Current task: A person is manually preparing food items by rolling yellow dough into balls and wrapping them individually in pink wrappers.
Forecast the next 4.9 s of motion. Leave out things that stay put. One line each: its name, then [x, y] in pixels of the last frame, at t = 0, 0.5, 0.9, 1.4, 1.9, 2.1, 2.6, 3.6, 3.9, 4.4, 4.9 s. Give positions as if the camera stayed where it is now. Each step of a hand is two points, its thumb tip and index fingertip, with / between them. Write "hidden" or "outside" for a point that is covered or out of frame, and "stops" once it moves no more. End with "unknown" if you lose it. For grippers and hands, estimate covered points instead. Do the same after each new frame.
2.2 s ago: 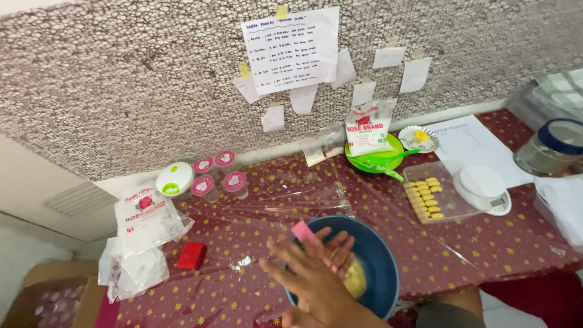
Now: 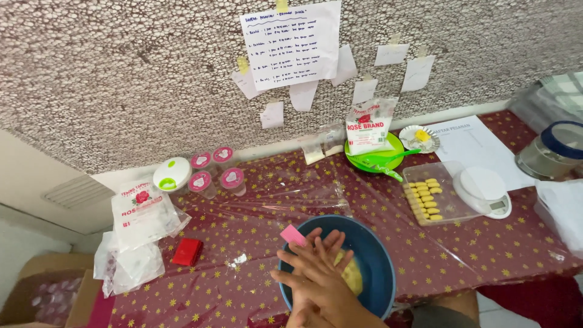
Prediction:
pink ridged plastic paddle: [295, 239] [316, 244] [310, 239] [290, 245] [307, 247] [298, 246] [293, 240] [320, 237] [327, 239] [330, 236] [324, 237]
small yellow dough ball: hidden hidden hidden hidden hidden [317, 277] [324, 267] [337, 236] [331, 242] [326, 245] [322, 248]
left hand: [308, 255]/[313, 232] [325, 247]/[300, 232] [306, 264]/[295, 242] [300, 293]/[274, 270] [313, 269]/[323, 248] [304, 242]/[319, 231] [300, 238]/[314, 225] [313, 241]/[324, 240] [320, 244]/[328, 230] [325, 244]/[331, 232] [322, 249]/[325, 235]

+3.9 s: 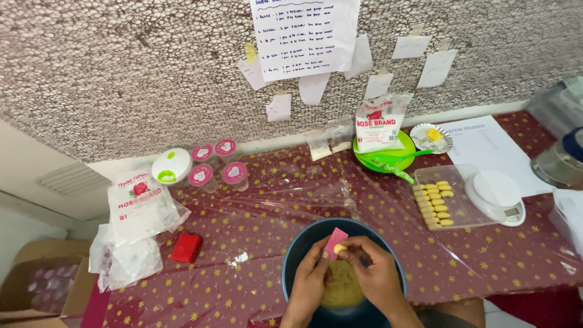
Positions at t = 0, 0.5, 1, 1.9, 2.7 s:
left hand: [327, 249]/[335, 234] [333, 250]/[338, 236] [328, 254]/[331, 239] [329, 251]/[336, 240] [337, 256]/[338, 246]
right hand: [341, 251]/[338, 244] [336, 255]/[331, 249] [334, 253]/[328, 248] [334, 243]/[328, 233] [335, 242]/[328, 239]

